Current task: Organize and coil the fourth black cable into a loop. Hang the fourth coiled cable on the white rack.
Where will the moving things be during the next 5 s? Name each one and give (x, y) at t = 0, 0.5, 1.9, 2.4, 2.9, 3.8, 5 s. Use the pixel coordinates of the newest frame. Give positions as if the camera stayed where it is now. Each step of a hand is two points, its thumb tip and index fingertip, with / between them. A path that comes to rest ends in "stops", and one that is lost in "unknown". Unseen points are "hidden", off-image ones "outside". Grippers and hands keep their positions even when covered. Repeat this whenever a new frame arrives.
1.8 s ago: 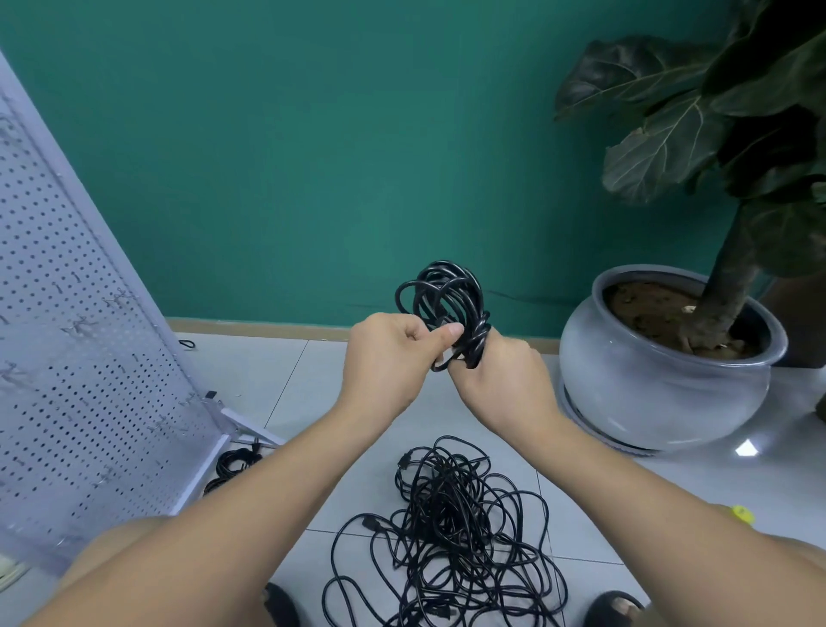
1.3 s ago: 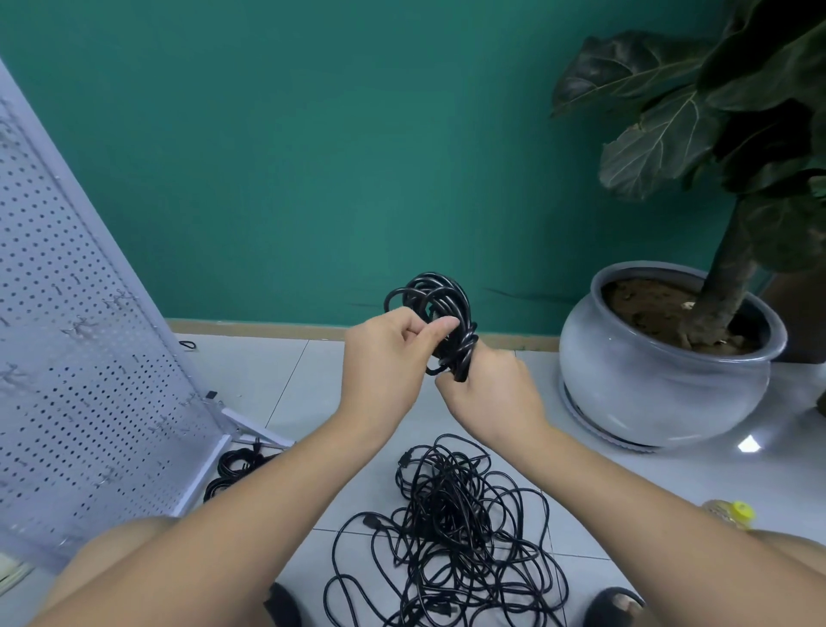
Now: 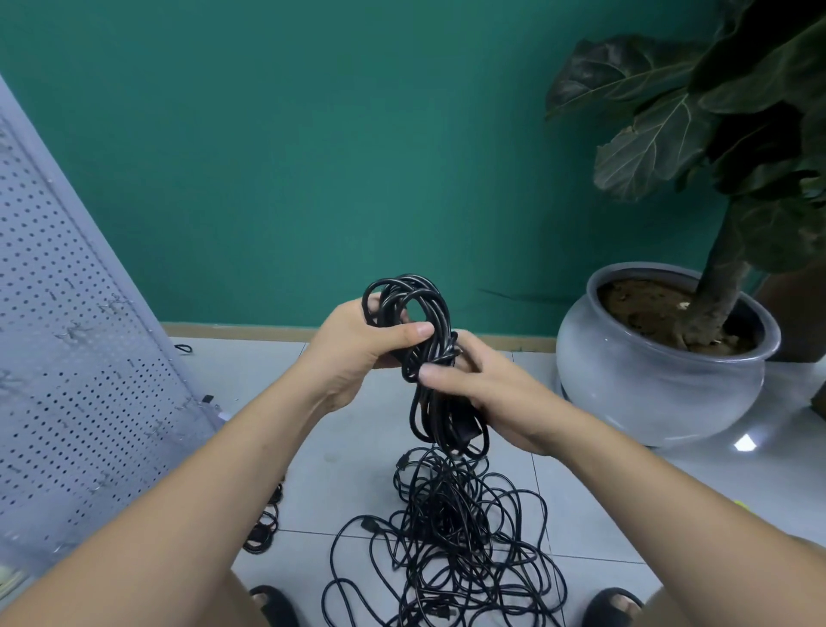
black power cable: (432, 359) (442, 373) (285, 354) (201, 493) (204, 551) (189, 565) (189, 565)
left hand: (430, 334)/(413, 323) (450, 347)/(428, 338) (286, 330)/(279, 335) (190, 481)/(179, 490) (171, 561)/(160, 559) (259, 519)/(258, 510) (358, 438)/(367, 440)
right hand: (418, 361)/(416, 342) (462, 321)/(433, 338) (286, 385)/(298, 338) (221, 503)/(213, 462) (206, 576)/(206, 527) (306, 494)/(300, 490) (365, 417)/(367, 407)

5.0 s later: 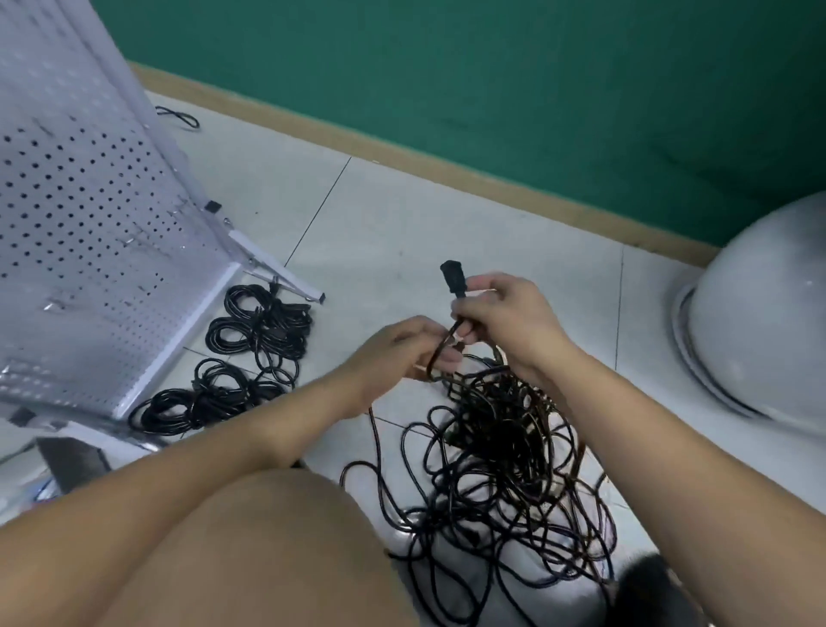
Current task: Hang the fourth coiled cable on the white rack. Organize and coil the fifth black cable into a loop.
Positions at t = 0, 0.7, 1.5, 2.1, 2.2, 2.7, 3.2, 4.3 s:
black power cable: (445, 343) outside hidden outside outside outside outside outside
left hand: (438, 340)/(449, 343) outside unknown

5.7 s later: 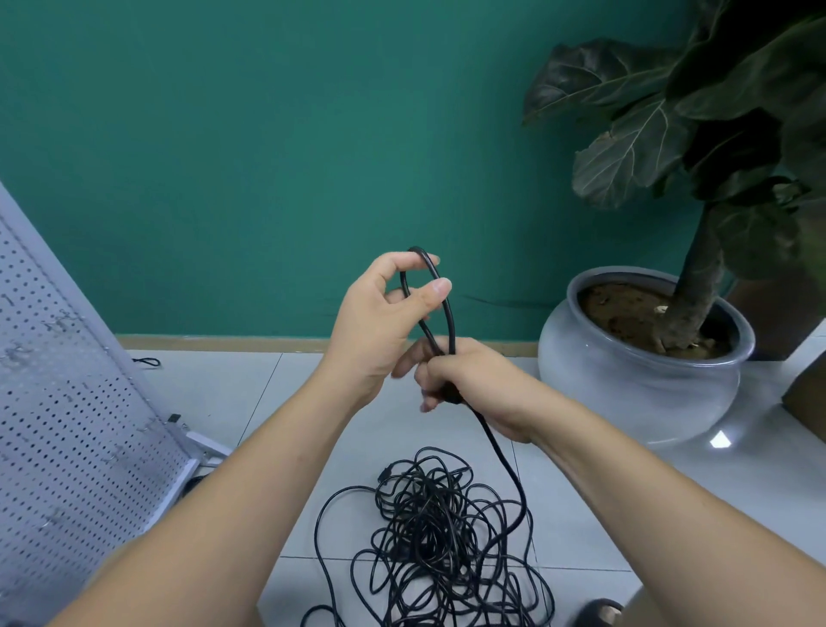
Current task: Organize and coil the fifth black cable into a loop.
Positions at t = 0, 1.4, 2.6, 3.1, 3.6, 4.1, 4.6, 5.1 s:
black power cable: (441, 349) (481, 374) (410, 371) (407, 390) (406, 389) (399, 388) (407, 390) (410, 382)
left hand: (441, 283)/(432, 266) (465, 390)/(446, 400) (393, 304)/(373, 316) (410, 318)/(408, 305) (422, 291)/(410, 289) (402, 281)/(390, 279) (437, 315)/(444, 291) (419, 287)/(418, 287)
right hand: (427, 381)/(402, 380) (479, 322)/(496, 358) (411, 377)/(426, 396) (394, 435)/(376, 414) (358, 421)/(370, 447) (371, 426)/(374, 443) (373, 424)/(368, 438) (372, 400)/(395, 435)

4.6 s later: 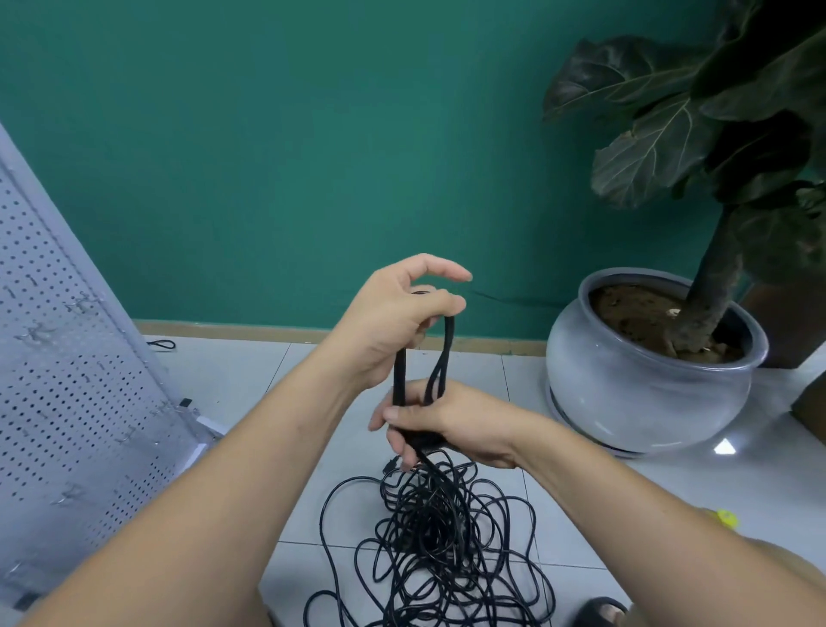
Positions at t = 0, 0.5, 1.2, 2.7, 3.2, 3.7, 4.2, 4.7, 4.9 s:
black power cable: (423, 381) (425, 374) (531, 317) (422, 378) (430, 380) (425, 379) (454, 344) (534, 308) (555, 299)
left hand: (455, 309)/(463, 285) (438, 280)/(437, 281) (517, 486)/(521, 521) (412, 291)/(386, 302) (414, 286)/(410, 288) (425, 289)/(413, 281) (407, 282)/(446, 309) (496, 473)/(481, 488) (493, 477)/(468, 493)
right hand: (388, 414)/(383, 427) (387, 391)/(409, 425) (495, 296)/(501, 335) (396, 369)/(408, 414) (423, 345)/(386, 358) (392, 406)/(411, 436) (419, 350)/(436, 385) (504, 298)/(509, 342) (527, 285)/(533, 327)

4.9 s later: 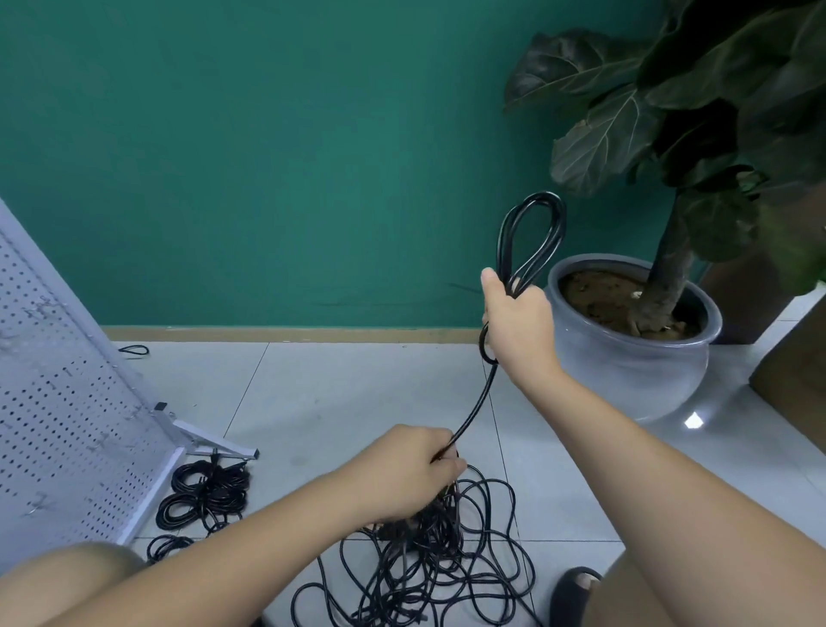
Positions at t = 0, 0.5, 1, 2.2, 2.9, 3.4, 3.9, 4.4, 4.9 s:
black power cable: (514, 282) (467, 309) (395, 351) (404, 370) (400, 364) (474, 300) (495, 290) (476, 297) (506, 287)
left hand: (462, 454)/(438, 471) (415, 332)/(393, 345) (405, 306)/(359, 284) (397, 284)/(400, 294) (393, 269)/(396, 275) (421, 346)/(445, 363) (374, 378)/(400, 371) (453, 407)/(456, 419) (417, 387)/(423, 400)
right hand: (488, 270)/(495, 309) (444, 298)/(455, 337) (367, 359)/(408, 394) (359, 408)/(360, 375) (364, 376)/(389, 409) (436, 299)/(460, 344) (455, 289)/(474, 326) (431, 294)/(452, 332) (469, 281)/(483, 319)

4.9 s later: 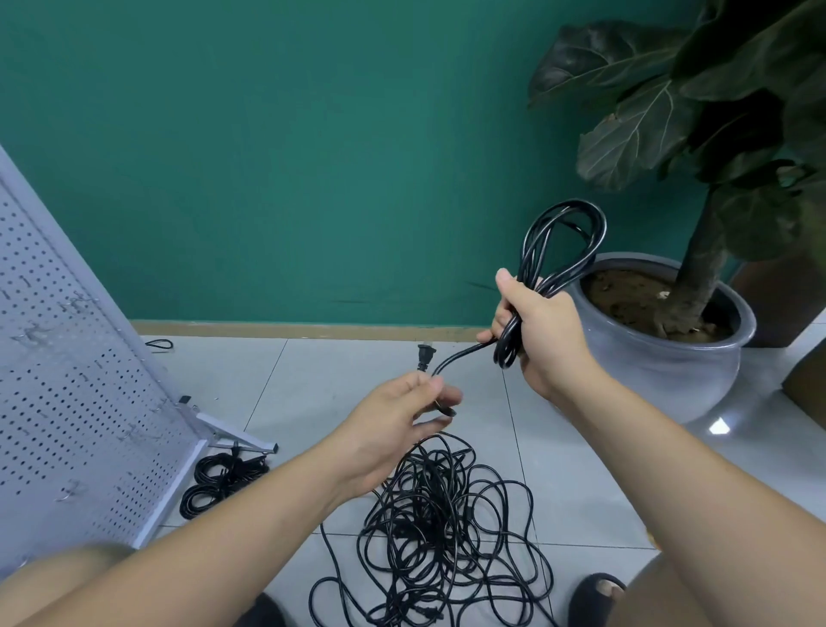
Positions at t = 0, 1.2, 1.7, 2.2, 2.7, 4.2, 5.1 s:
black power cable: (532, 287) (413, 404) (407, 363) (476, 350) (459, 343) (448, 346) (448, 333)
left hand: (439, 386)/(445, 401) (393, 333)/(384, 331) (395, 357)/(389, 366) (440, 404)/(416, 415) (425, 387)/(434, 385) (413, 349)/(403, 383) (398, 359)/(388, 377)
right hand: (494, 280)/(508, 319) (414, 428)/(428, 436) (398, 387)/(416, 397) (483, 369)/(497, 353) (460, 361)/(465, 367) (444, 389)/(450, 377) (439, 344)/(473, 358)

